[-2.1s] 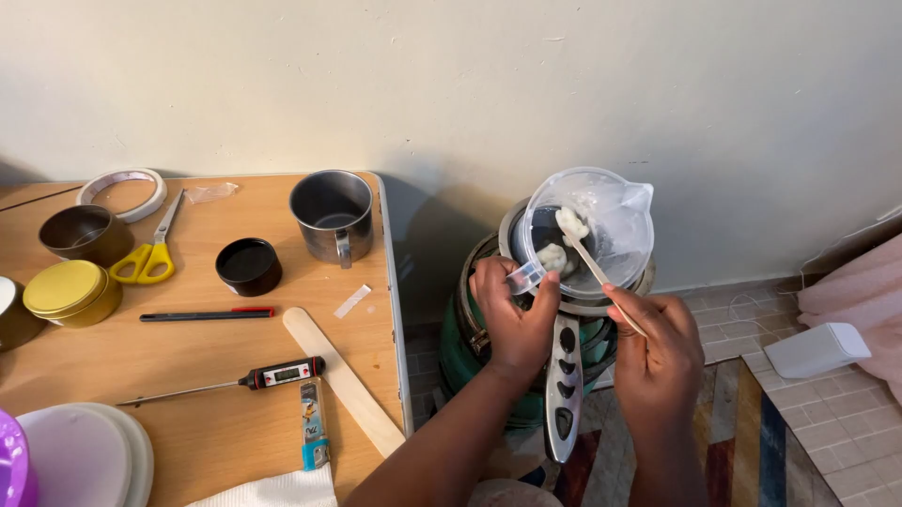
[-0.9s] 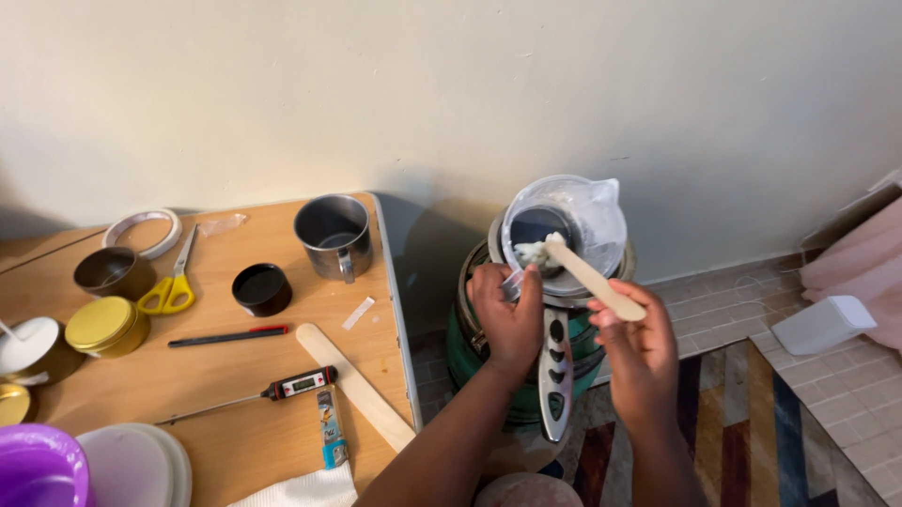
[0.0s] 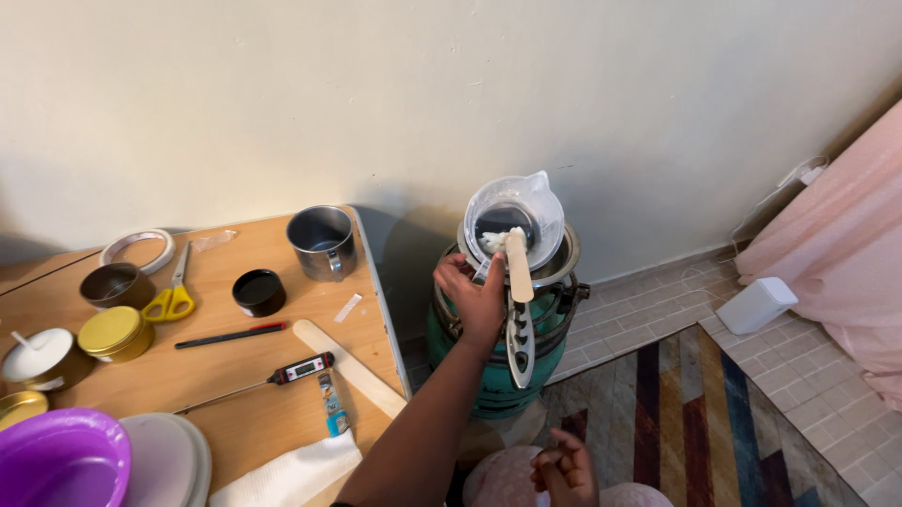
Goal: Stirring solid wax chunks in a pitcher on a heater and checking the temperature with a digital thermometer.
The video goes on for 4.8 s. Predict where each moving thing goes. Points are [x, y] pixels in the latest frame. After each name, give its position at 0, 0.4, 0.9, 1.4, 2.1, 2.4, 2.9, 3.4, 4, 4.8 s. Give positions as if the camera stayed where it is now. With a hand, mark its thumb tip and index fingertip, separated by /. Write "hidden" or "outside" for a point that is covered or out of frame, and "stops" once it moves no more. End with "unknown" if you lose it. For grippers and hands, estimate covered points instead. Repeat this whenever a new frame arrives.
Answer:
clear plastic pitcher: [513, 223] [507, 218] [507, 219] [532, 227] [543, 235] [542, 227] [537, 237] [535, 250] [554, 239] [545, 227]
wooden stirring stick: [519, 266] [513, 255] [510, 244] [555, 239] [577, 239] [578, 227] [572, 236] [565, 241] [597, 232] [576, 227]
left hand: [497, 258]/[469, 263] [495, 251]/[487, 278] [502, 245]/[505, 264] [476, 423]/[452, 419] [460, 458]/[445, 470] [461, 443]/[439, 454] [465, 448]/[442, 461] [473, 453]/[440, 453] [478, 457]/[449, 474] [479, 452]/[449, 476]
right hand: [546, 457]/[553, 432] [545, 374]/[535, 362] [493, 274]/[500, 266] [515, 265]/[516, 277] [545, 268]/[544, 266] [559, 265]/[555, 258] [549, 278]/[547, 271] [552, 258]/[548, 256] [573, 267]/[568, 251] [541, 262]/[547, 248]

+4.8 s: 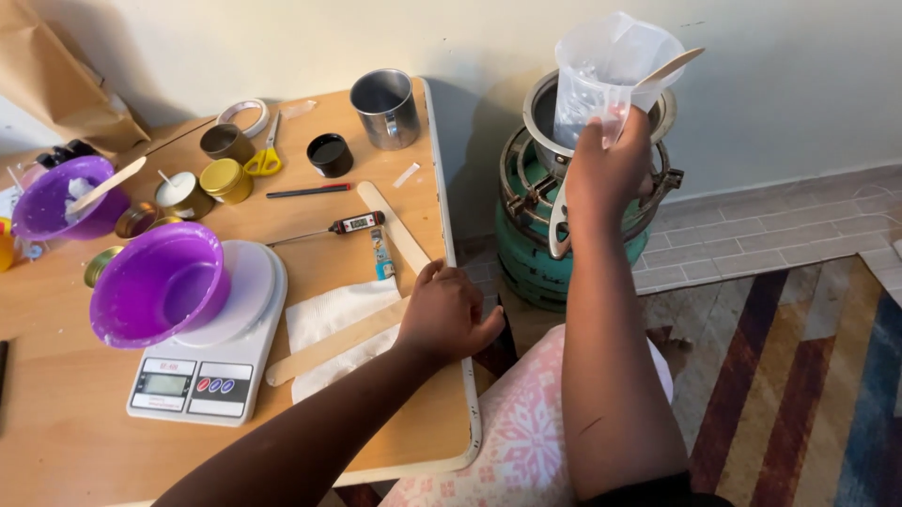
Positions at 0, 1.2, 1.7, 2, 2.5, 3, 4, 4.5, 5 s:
clear plastic pitcher: [612, 79] [605, 74] [607, 78] [605, 79] [605, 85] [603, 81] [601, 85] [595, 83] [586, 63]
wooden stirring stick: [653, 77] [636, 88] [648, 87] [649, 93] [645, 98] [640, 97] [640, 96] [640, 97] [607, 86]
large flat wooden stick: [395, 230] [395, 230] [395, 230] [395, 230] [395, 230] [395, 230] [390, 216] [392, 200] [392, 200]
large flat wooden stick: [342, 339] [342, 339] [342, 339] [351, 341] [352, 316] [355, 326] [353, 276] [351, 263] [351, 263]
white paper towel: [344, 337] [344, 337] [344, 337] [368, 344] [367, 322] [364, 332] [357, 283] [354, 269] [354, 269]
digital probe thermometer: [357, 223] [357, 223] [357, 223] [357, 223] [357, 223] [357, 223] [351, 203] [355, 190] [355, 190]
blue lighter: [381, 253] [381, 253] [381, 253] [381, 253] [381, 253] [381, 254] [367, 219] [370, 203] [370, 203]
left hand: [502, 313]/[473, 330] [526, 128]/[522, 126] [446, 229]/[450, 222] [412, 407]/[397, 351] [406, 404]/[388, 339] [420, 329]/[374, 278] [411, 278]/[365, 236] [390, 213]/[374, 191] [587, 132]/[572, 131]
right hand: [600, 123]/[612, 107] [587, 127]/[595, 111] [599, 133]/[606, 113] [591, 136]/[595, 126] [588, 140]/[590, 130] [587, 137]/[589, 129] [590, 144]/[599, 128] [588, 141]/[597, 124] [557, 138]/[566, 115]

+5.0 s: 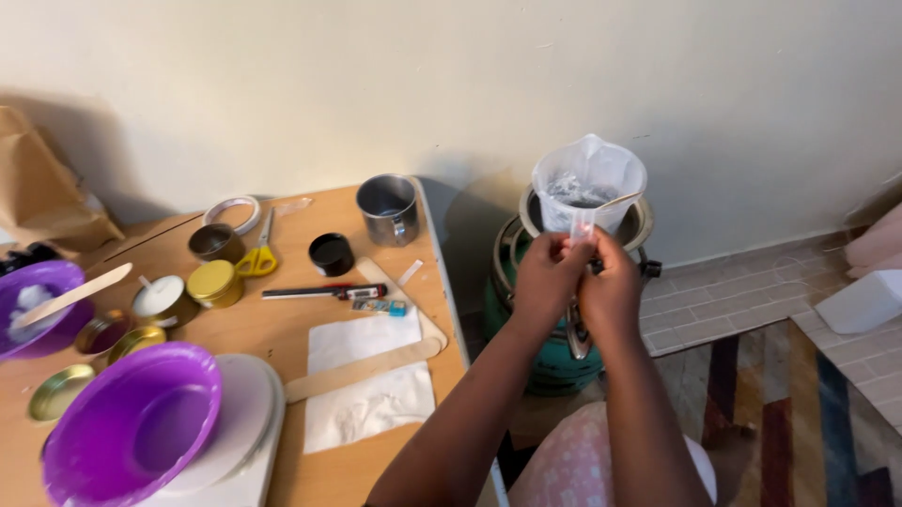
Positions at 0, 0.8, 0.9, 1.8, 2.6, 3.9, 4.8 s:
clear plastic pitcher: [588, 186] [586, 197] [589, 199] [576, 200] [576, 196] [581, 204] [582, 202]
wooden stirring stick: [609, 206] [574, 237] [570, 235] [583, 189] [579, 203] [600, 221] [612, 208]
left hand: [597, 245]/[576, 240] [554, 245]/[549, 256] [557, 244]/[550, 262] [555, 241]/[561, 262] [560, 236]/[563, 265] [542, 239]/[559, 277] [544, 238]/[559, 280]
right hand: [567, 249]/[573, 228] [572, 260]/[587, 245] [564, 263]/[592, 238] [611, 159]/[596, 158] [598, 182]/[597, 161] [621, 191]/[620, 202] [641, 197]/[638, 203]

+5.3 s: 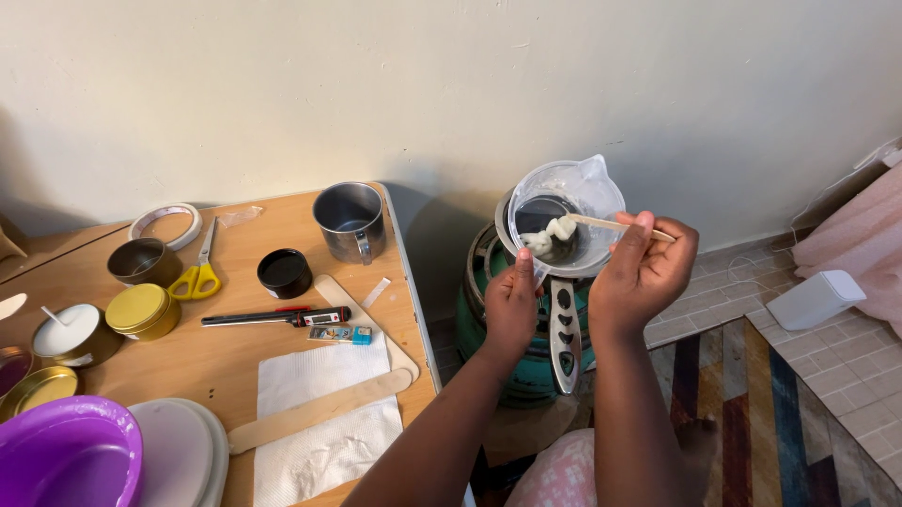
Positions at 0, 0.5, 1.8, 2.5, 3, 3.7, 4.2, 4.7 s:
wooden stirring stick: [617, 227] [603, 240] [582, 234] [605, 232] [591, 243] [601, 216] [589, 244] [594, 237]
right hand: [648, 219]/[646, 226] [631, 216]/[625, 227] [602, 211]/[598, 219] [643, 216]/[638, 228] [618, 211]/[621, 224] [633, 217]/[633, 217] [624, 212]/[623, 222] [618, 213]/[614, 220]

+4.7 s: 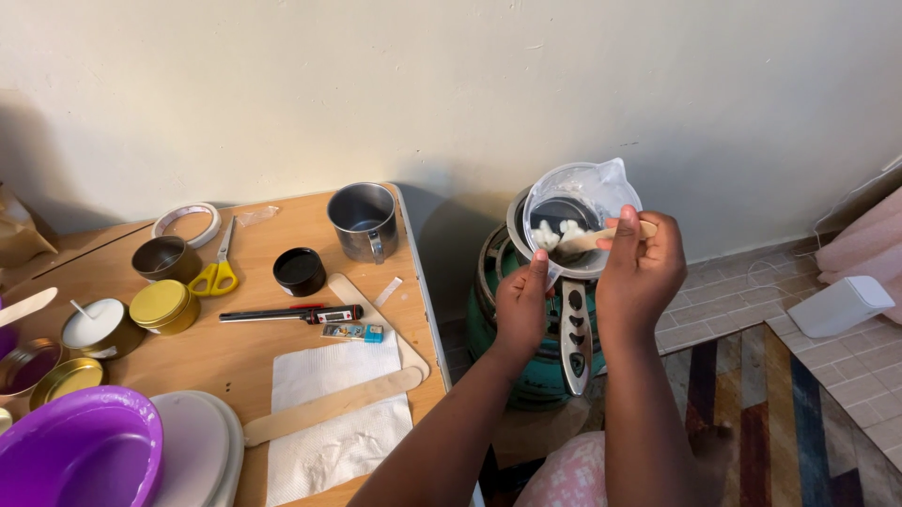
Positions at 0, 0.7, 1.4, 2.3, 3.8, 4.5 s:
wooden stirring stick: [606, 237] [600, 227] [582, 235] [598, 244] [600, 227] [577, 231]
right hand: [631, 213]/[627, 220] [636, 215]/[627, 217] [606, 212]/[598, 215] [636, 215]/[624, 210] [638, 222]/[621, 226] [607, 224]/[603, 199]

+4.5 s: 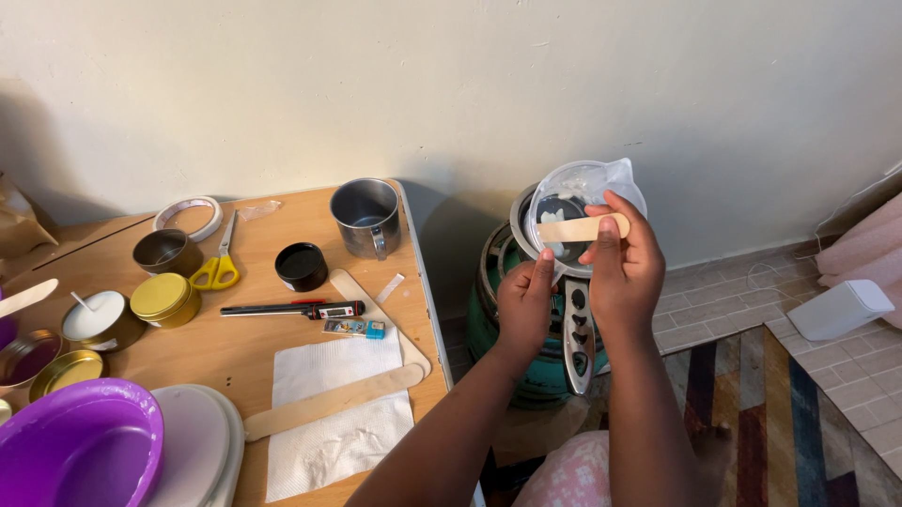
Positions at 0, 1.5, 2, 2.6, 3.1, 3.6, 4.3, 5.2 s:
wooden stirring stick: [582, 230] [619, 217] [608, 214] [592, 241] [609, 241] [614, 232] [589, 235] [594, 225]
right hand: [612, 223]/[609, 198] [648, 229]/[634, 222] [635, 219]/[623, 212] [633, 223]/[619, 212] [623, 221]/[631, 226] [621, 215]/[631, 225] [622, 219]/[610, 209] [610, 220]/[599, 217]

